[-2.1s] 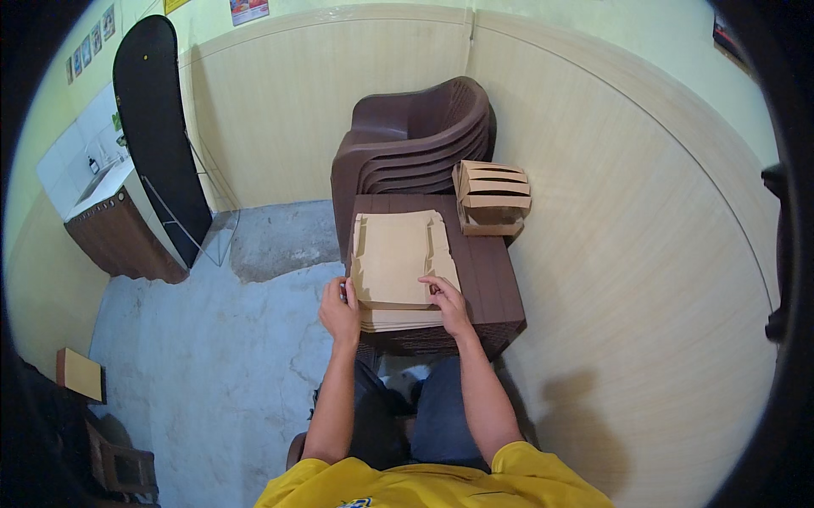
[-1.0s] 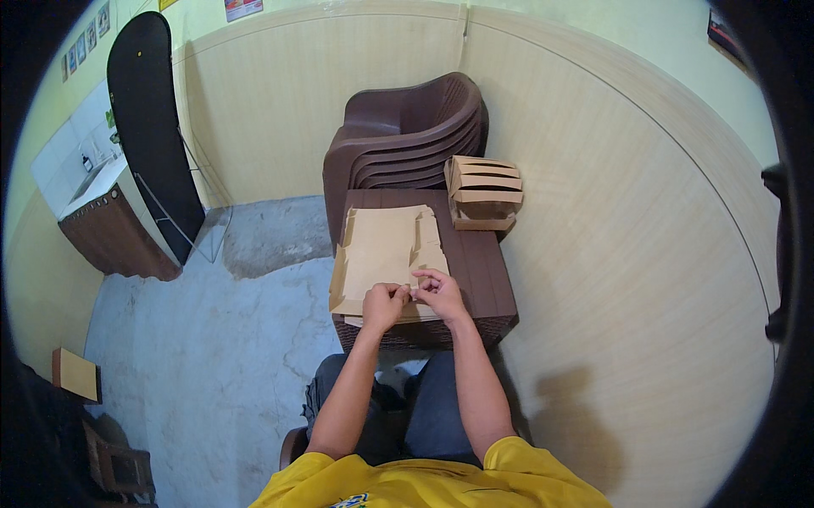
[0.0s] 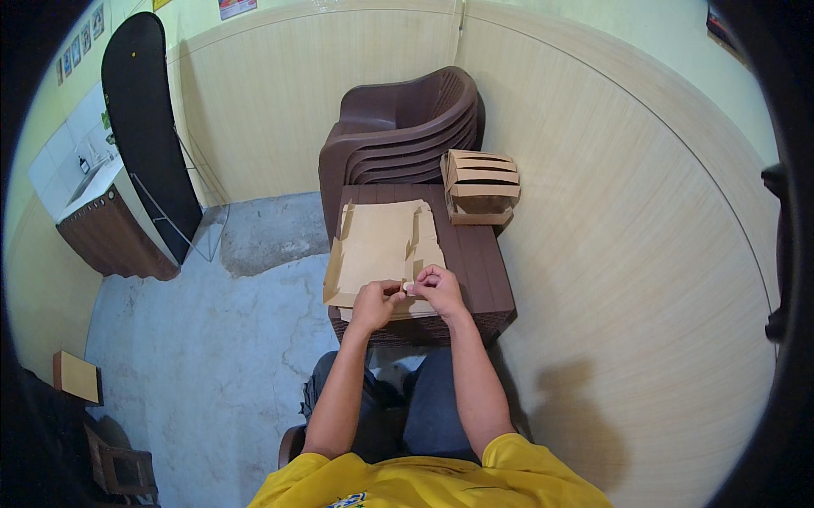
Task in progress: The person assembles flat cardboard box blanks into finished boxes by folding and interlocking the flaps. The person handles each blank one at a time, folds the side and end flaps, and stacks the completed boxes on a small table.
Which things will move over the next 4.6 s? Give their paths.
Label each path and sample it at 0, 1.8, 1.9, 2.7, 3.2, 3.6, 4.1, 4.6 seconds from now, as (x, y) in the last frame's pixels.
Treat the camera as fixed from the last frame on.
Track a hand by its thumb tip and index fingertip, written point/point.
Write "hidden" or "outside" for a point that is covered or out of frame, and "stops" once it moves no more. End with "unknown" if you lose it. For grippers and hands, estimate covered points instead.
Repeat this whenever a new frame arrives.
left hand: (403, 295)/(400, 286) (404, 289)/(404, 288) (403, 289)/(403, 289) (407, 287)/(402, 281) (338, 293)/(345, 272) (366, 304)/(367, 291) (373, 312)/(371, 307) (375, 308)/(356, 302)
right hand: (408, 287)/(416, 280) (413, 287)/(417, 282) (413, 287)/(417, 281) (410, 285)/(416, 277) (424, 259)/(427, 252) (379, 312)/(378, 301) (392, 303)/(392, 297) (389, 300)/(386, 295)

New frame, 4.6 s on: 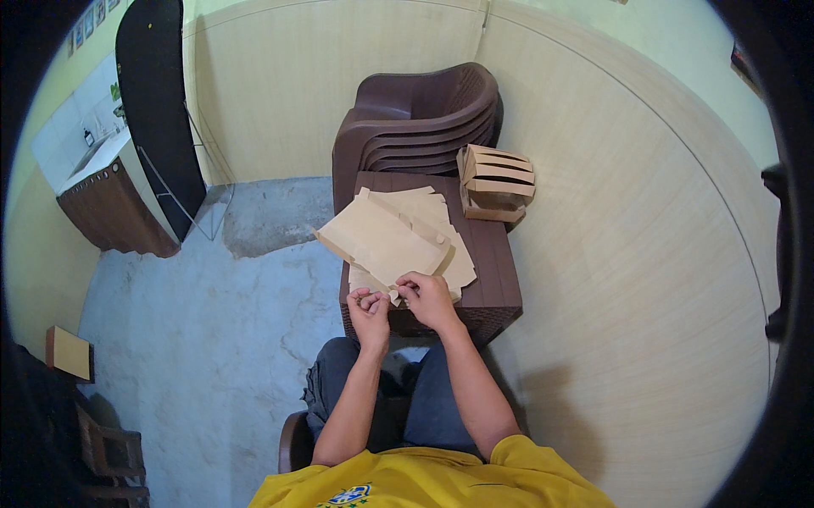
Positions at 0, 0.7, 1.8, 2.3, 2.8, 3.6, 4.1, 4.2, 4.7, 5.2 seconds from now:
brown cardboard box blank: (382, 241) (382, 241) (370, 229) (365, 233) (356, 250) stops
left hand: (386, 296)/(366, 289) (397, 294)/(374, 284) (399, 289)/(389, 285) (401, 268)/(404, 265) (406, 272)/(407, 268) (403, 275)/(404, 268) stops
right hand: (401, 288)/(399, 283) (406, 298)/(400, 283) (425, 282)/(423, 271) (407, 280)/(409, 270) (414, 284)/(426, 273) (415, 276)/(422, 271) stops

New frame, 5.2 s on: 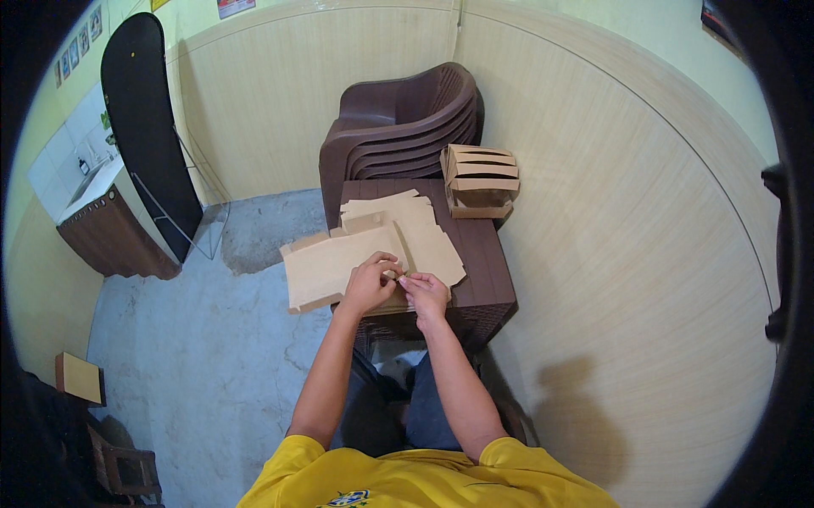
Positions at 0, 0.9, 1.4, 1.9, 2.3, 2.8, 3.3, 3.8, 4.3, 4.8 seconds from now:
brown cardboard box blank: (342, 260) (377, 299) (398, 303) (406, 280) (401, 280) (397, 274) (389, 273) (395, 268) (390, 263) (396, 267)
left hand: (390, 281)/(398, 271) (366, 293)/(360, 268) (352, 295)/(340, 272) (361, 298)/(351, 294) (386, 307)/(379, 306) (397, 320)/(391, 314) (389, 310)/(386, 304) (379, 303)/(376, 284) (380, 303)/(369, 286) (345, 268)/(327, 241)
right hand: (400, 278)/(410, 276) (432, 266)/(435, 263) (428, 290)/(436, 274) (447, 278)/(476, 247) (450, 254)/(464, 234) (448, 259)/(452, 239) (445, 253)/(445, 245) (446, 239)/(444, 228) (412, 277)/(415, 262) (438, 278)/(434, 262)

